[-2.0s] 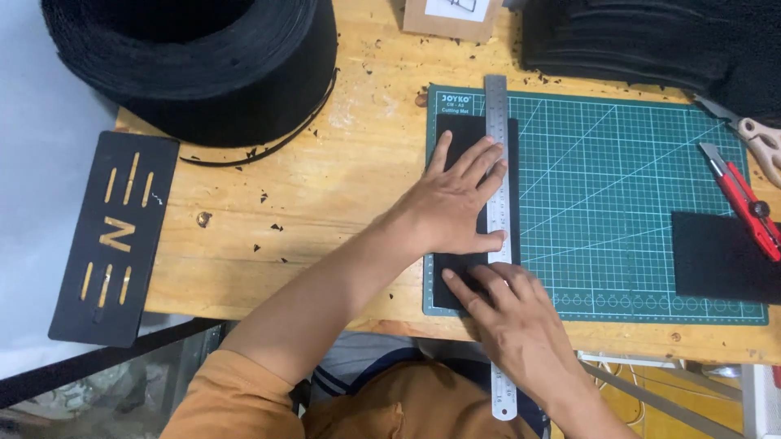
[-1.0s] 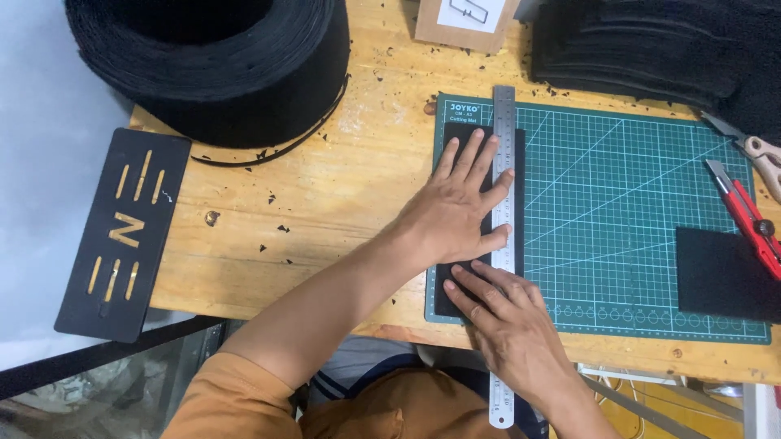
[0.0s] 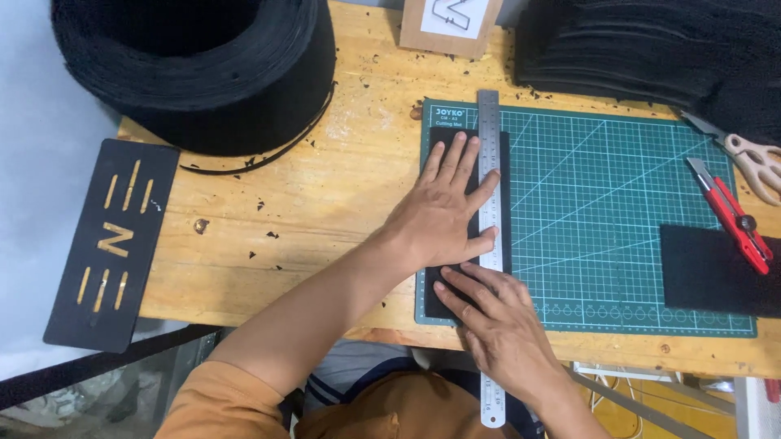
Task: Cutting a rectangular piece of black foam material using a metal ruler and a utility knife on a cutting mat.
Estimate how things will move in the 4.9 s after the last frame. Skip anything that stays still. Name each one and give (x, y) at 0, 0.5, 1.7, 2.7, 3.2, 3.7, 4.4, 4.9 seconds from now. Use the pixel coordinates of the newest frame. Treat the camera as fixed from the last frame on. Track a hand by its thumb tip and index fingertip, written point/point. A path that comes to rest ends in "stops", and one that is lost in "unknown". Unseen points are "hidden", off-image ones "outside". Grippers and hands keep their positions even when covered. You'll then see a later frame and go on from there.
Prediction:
right hand: (461, 319)/(435, 286) (476, 322)/(474, 284) (495, 371)/(505, 344) (491, 374)/(502, 346) (487, 377)/(499, 344) (484, 382)/(498, 345) (489, 379)/(501, 342) (492, 377)/(501, 342)

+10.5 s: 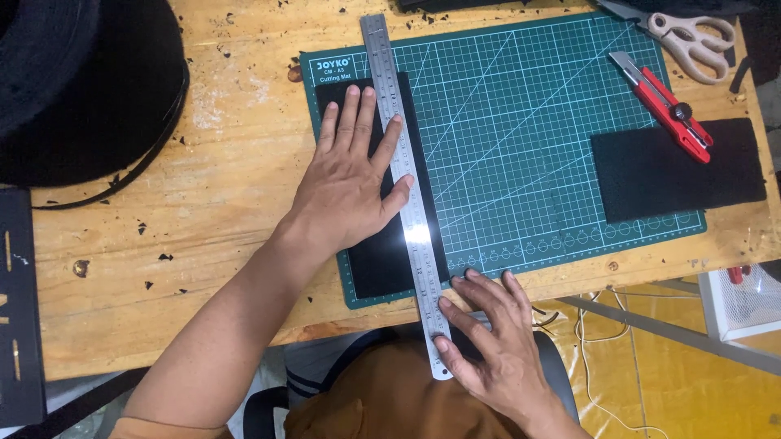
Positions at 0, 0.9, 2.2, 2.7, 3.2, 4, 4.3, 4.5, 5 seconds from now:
red utility knife: (665, 107) (665, 107) (665, 107) (665, 107) (665, 107) (663, 95) (608, 95) (480, 147) (457, 135)
left hand: (412, 175)/(401, 112) (413, 174)/(400, 113) (424, 222)/(404, 116) (425, 224)/(404, 117) (428, 223)/(407, 114) (426, 223)/(405, 115) (425, 223)/(405, 111) (417, 228)/(397, 126) (419, 226)/(399, 125)
right hand: (436, 339)/(441, 307) (437, 338)/(440, 307) (436, 340)/(440, 309) (439, 342)/(440, 304) (620, 164)/(637, 133) (657, 105)/(675, 97) (599, 110)/(624, 97) (448, 184)/(479, 136) (401, 188)/(475, 95)

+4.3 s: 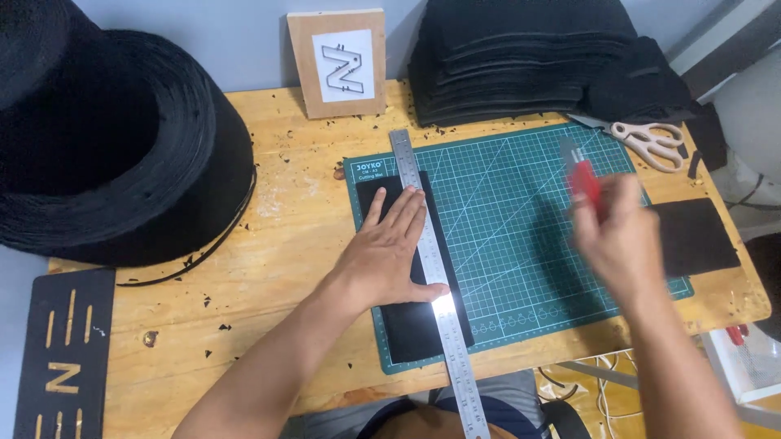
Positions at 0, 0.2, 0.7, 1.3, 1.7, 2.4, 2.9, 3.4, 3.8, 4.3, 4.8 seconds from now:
red utility knife: (586, 189) (491, 231) (472, 221) (472, 224) (465, 214) (436, 205) (432, 206) (430, 205) (430, 206) (437, 220) (443, 212)
left hand: (449, 293)/(428, 202) (443, 297)/(421, 214) (444, 295)/(423, 213) (438, 289)/(421, 213) (440, 291)/(421, 212) (431, 290)/(421, 207) (432, 292)/(421, 208) (432, 293)/(421, 207) (432, 294)/(421, 208) (432, 293)/(422, 209) (441, 291)/(421, 209)
right hand: (581, 201)/(598, 191) (468, 261)/(489, 222) (429, 264)/(484, 192) (431, 263)/(486, 196) (457, 236)/(469, 209) (437, 222)/(444, 190) (434, 222)/(439, 190) (433, 223)/(437, 188) (434, 230)/(437, 190) (442, 242)/(444, 205) (449, 233)/(455, 196)

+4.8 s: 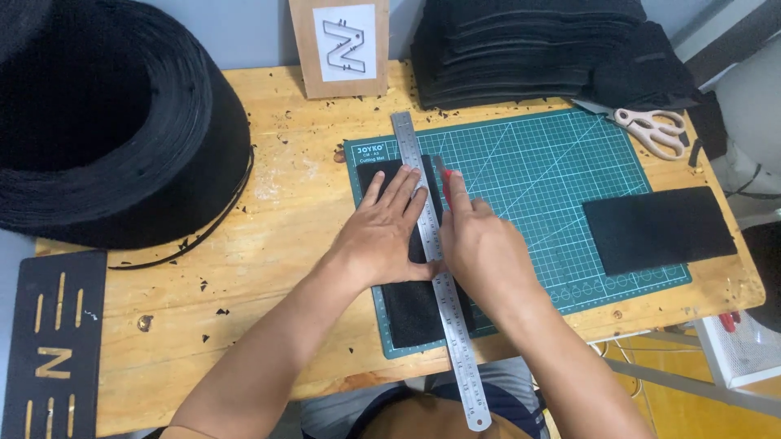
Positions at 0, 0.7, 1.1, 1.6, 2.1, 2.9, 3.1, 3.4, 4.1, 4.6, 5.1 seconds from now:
red utility knife: (449, 195) (438, 186) (435, 189) (435, 192) (437, 204) (443, 229) (449, 227) (441, 193) (434, 188) (433, 191) (437, 207)
right hand: (455, 216)/(460, 179) (444, 206)/(448, 169) (439, 207)/(442, 172) (442, 217)/(442, 178) (442, 229)/(444, 188) (447, 258)/(451, 213) (452, 254)/(457, 208) (447, 216)/(448, 176) (439, 209)/(441, 169) (440, 215)/(441, 172) (445, 235)/(447, 188)

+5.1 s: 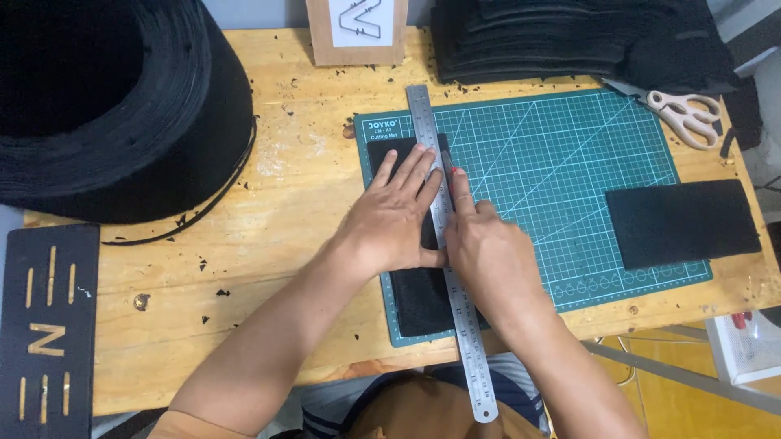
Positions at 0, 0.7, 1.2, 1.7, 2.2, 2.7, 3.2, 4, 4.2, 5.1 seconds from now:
red utility knife: (455, 191) (462, 222) (467, 244) (474, 269) (488, 253) (470, 229) (467, 233) (474, 272) (475, 279) (509, 304)
right hand: (462, 222)/(467, 171) (464, 252)/(467, 204) (460, 279)/(472, 226) (466, 307)/(478, 251) (482, 294)/(492, 234) (463, 261)/(475, 205) (462, 265)/(470, 211) (471, 315)/(480, 256) (471, 326)/(482, 265) (482, 335)/(503, 304)

